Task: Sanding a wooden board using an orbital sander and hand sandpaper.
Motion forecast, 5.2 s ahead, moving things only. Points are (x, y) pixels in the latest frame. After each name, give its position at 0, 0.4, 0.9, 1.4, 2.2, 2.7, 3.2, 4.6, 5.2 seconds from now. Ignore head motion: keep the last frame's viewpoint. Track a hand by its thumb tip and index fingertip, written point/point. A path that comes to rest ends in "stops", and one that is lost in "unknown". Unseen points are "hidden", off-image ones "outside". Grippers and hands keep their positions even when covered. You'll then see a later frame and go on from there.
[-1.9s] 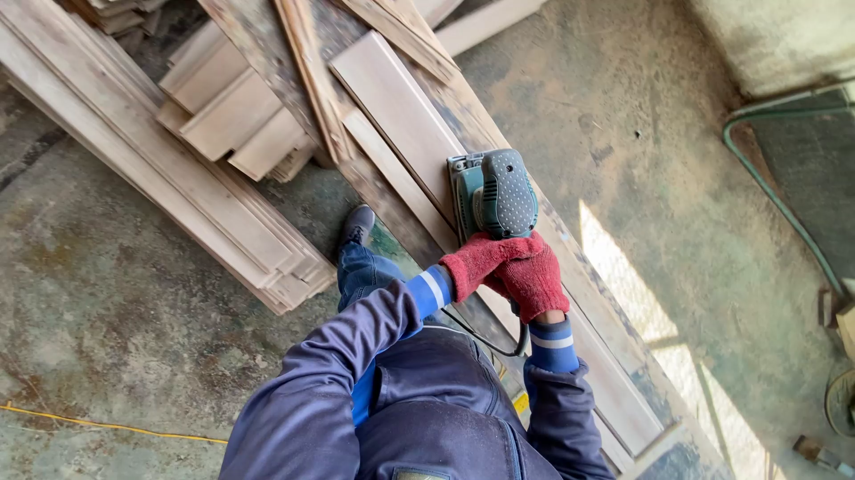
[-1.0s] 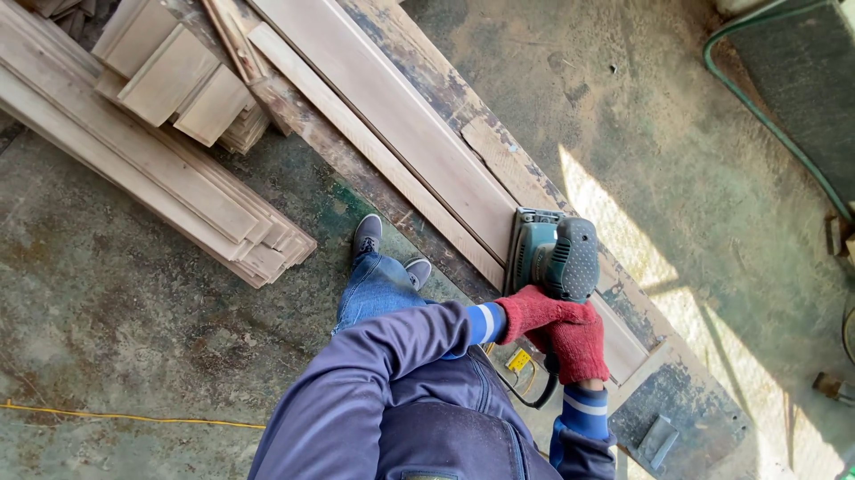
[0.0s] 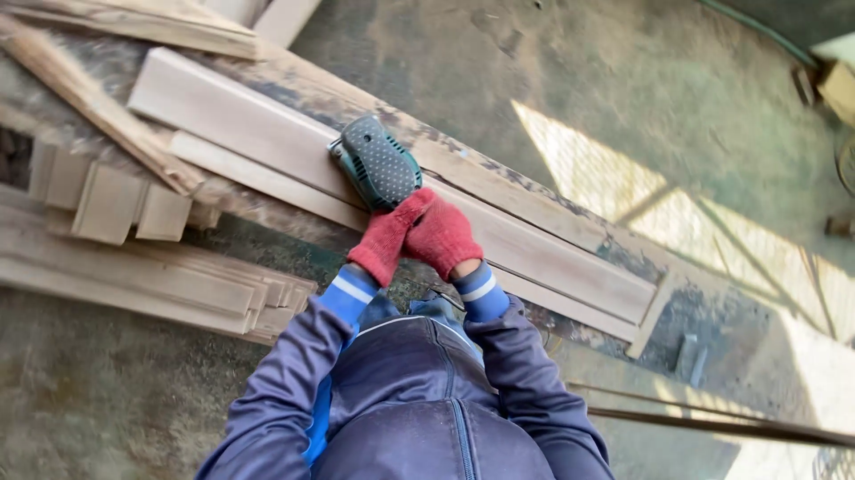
teal orbital sander: (378, 165) (493, 214) (619, 275) (569, 245) (661, 296) (611, 285) (658, 292) (672, 316) (642, 307)
left hand: (435, 194)/(422, 195) (554, 249)/(522, 247) (675, 304)/(646, 306) (650, 258)/(624, 259) (738, 333)/(706, 327) (665, 301)/(653, 309) (722, 337)/(703, 336) (722, 376)/(680, 366) (705, 373)/(655, 363)
right hand: (426, 195)/(434, 217) (523, 245)/(518, 269) (654, 316)/(648, 325) (618, 288)/(617, 271) (694, 348)/(691, 330) (663, 331)/(657, 313) (679, 346)/(685, 333) (674, 364)/(675, 357) (638, 353)/(644, 350)

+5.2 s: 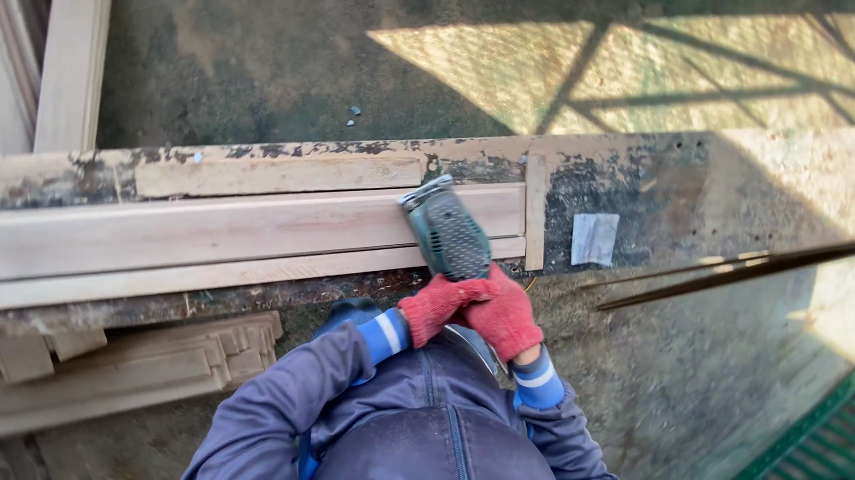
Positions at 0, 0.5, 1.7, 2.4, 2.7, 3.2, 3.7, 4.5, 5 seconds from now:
teal orbital sander: (449, 233) (484, 220) (413, 215) (252, 187) (191, 177) (237, 191) (372, 226) (639, 253) (696, 236)
left hand: (524, 290)/(494, 289) (562, 271)/(533, 269) (476, 230)/(482, 231) (273, 201)/(293, 198) (190, 188)/(222, 190) (257, 202)/(280, 201) (414, 265)/(414, 253) (640, 345)/(628, 312) (335, 252)/(326, 246)
right hand: (460, 288)/(475, 281) (490, 283)/(501, 262) (444, 250)/(442, 234) (262, 229)/(280, 207) (228, 215)/(235, 192) (249, 236)/(275, 231) (377, 285)/(403, 268) (634, 307)/(652, 297) (682, 270)/(696, 272)

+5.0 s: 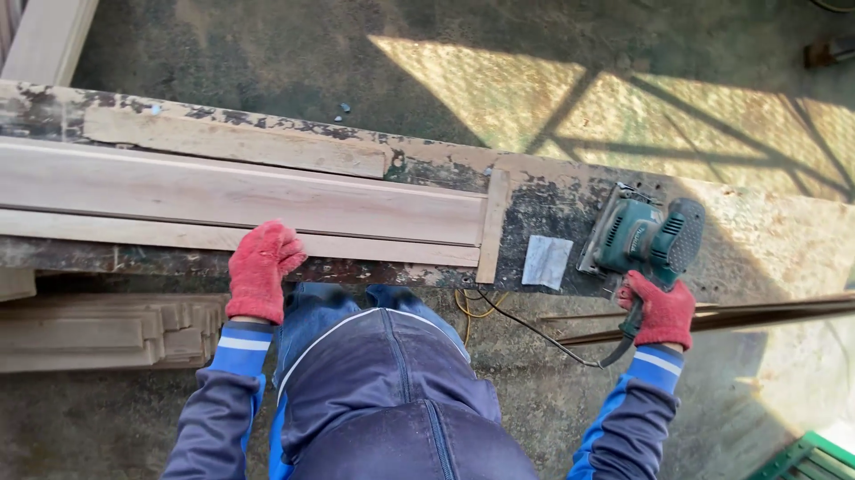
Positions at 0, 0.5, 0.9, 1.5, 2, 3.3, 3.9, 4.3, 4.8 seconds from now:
teal orbital sander: (647, 240) (649, 200) stops
folded blue-gray sandpaper: (546, 261) (546, 261) (473, 243) (336, 165) (215, 166) (209, 174) (193, 149) (185, 146) (178, 151)
left hand: (279, 230)/(273, 225) (183, 241)/(168, 236) (87, 178)/(50, 161) (144, 169)/(129, 127) (138, 169)/(121, 128) (136, 165)/(118, 121) (135, 161)/(119, 119) (134, 160)/(116, 117) (138, 163)/(122, 120)
right hand: (629, 272)/(643, 275) (537, 267)/(572, 257) (467, 245)/(481, 241) (301, 176)/(364, 170) (212, 205)/(227, 174) (212, 211)/(230, 178) (188, 198)/(205, 153) (176, 195)/(195, 148) (174, 204)/(188, 159)

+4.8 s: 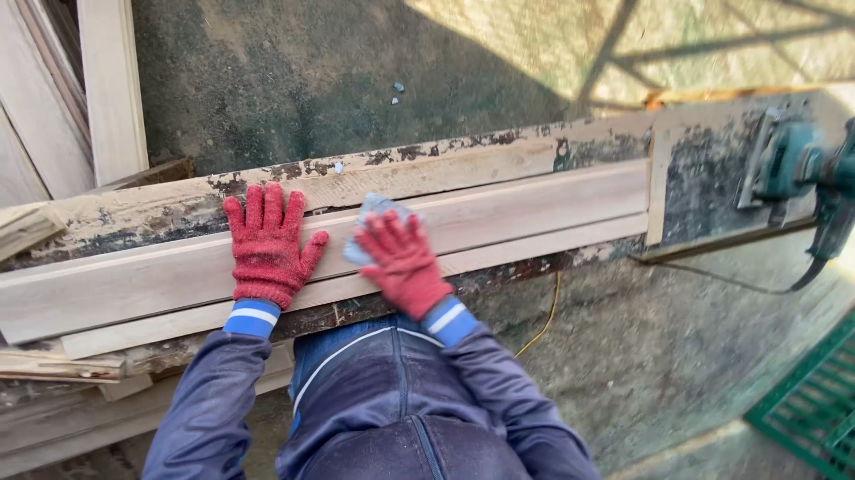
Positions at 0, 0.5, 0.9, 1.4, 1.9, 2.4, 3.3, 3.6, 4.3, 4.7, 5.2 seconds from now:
folded blue-gray sandpaper: (378, 227) (397, 245) (458, 234) (405, 228) (549, 191) (617, 190) (637, 214) (528, 214) (652, 182) (616, 177) (631, 194)
left hand: (328, 240)/(298, 199) (325, 240)/(297, 199) (327, 241)/(297, 199) (328, 239)/(299, 196) (332, 234)/(308, 191) (433, 217)/(393, 181) (435, 219)/(398, 186) (436, 221)/(400, 185) (436, 219)/(398, 186) (436, 218)/(399, 183) (435, 211)/(398, 175)
right hand: (366, 271)/(367, 223) (384, 288)/(386, 243) (427, 276)/(435, 236) (390, 267)/(386, 231) (527, 220)/(539, 191) (558, 216)/(579, 187) (597, 245)/(598, 215) (514, 255)/(511, 217) (610, 198)/(625, 170) (567, 216)/(582, 183) (622, 205)/(630, 205)

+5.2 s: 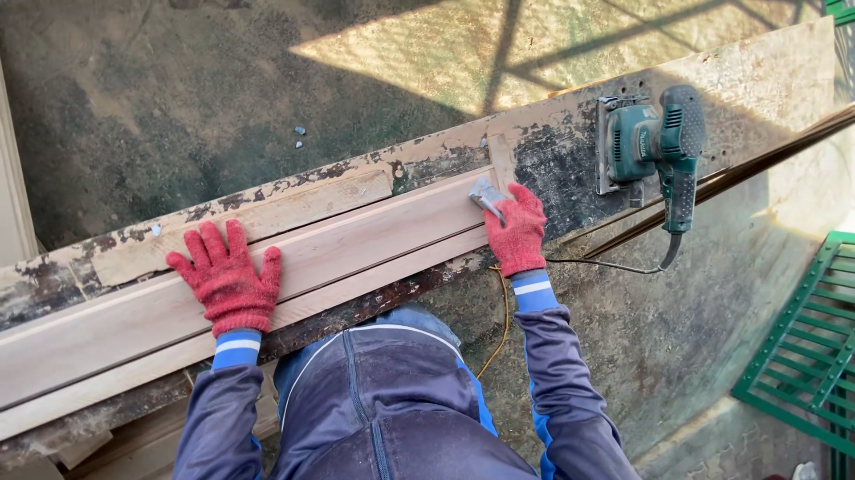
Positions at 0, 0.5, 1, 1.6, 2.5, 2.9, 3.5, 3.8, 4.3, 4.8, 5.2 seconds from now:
folded blue-gray sandpaper: (489, 199) (509, 190) (504, 182) (328, 226) (278, 254) (414, 208) (398, 217) (448, 202) (328, 239) (216, 268) outside
left hand: (277, 251)/(233, 223) (277, 250)/(233, 223) (282, 250)/(237, 222) (254, 307)/(202, 293) (267, 321)/(198, 303) (269, 320)/(199, 304) (258, 324)/(175, 309) (261, 321)/(181, 307) (234, 324)/(176, 315) (104, 380)/(50, 359) (72, 427)/(50, 391)
right hand: (484, 211)/(490, 209) (505, 203)/(508, 210) (496, 195)/(503, 199) (344, 231)/(336, 230) (305, 246)/(296, 250) (428, 210)/(420, 212) (415, 207)/(399, 205) (468, 199)/(444, 197) (358, 232)/(330, 238) (238, 262)/(220, 268) outside

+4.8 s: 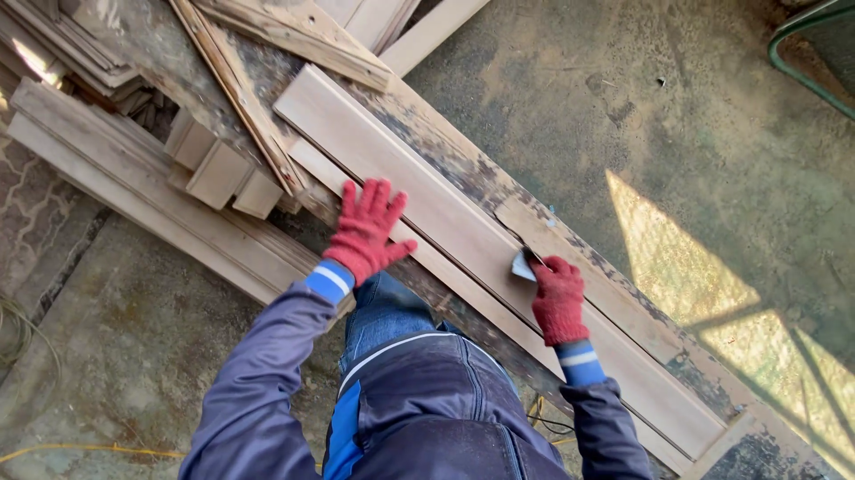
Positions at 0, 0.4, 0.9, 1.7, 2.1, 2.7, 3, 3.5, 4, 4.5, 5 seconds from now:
folded blue-gray sandpaper: (525, 263) (360, 126) (400, 143) (374, 121) (446, 214) (299, 130) (329, 154) (322, 149) (413, 208) (387, 198) (533, 316)
left hand: (418, 246)/(402, 196) (388, 254)/(388, 215) (389, 229)/(401, 197) (378, 221)/(387, 188) (311, 81)/(308, 73) (303, 99)/(293, 93) (299, 91)/(290, 92) (301, 95)/(294, 97) (303, 95)/(292, 96) (313, 102)/(281, 105) (422, 152)/(408, 107)
right hand: (543, 277)/(527, 266) (381, 144)/(361, 123) (423, 148)/(398, 138) (398, 137)/(374, 121) (435, 229)/(442, 222) (304, 148)/(311, 140) (329, 169)/(331, 158) (318, 160)/(324, 152) (410, 216)/(409, 212) (403, 217)/(400, 205) (537, 329)/(537, 318)

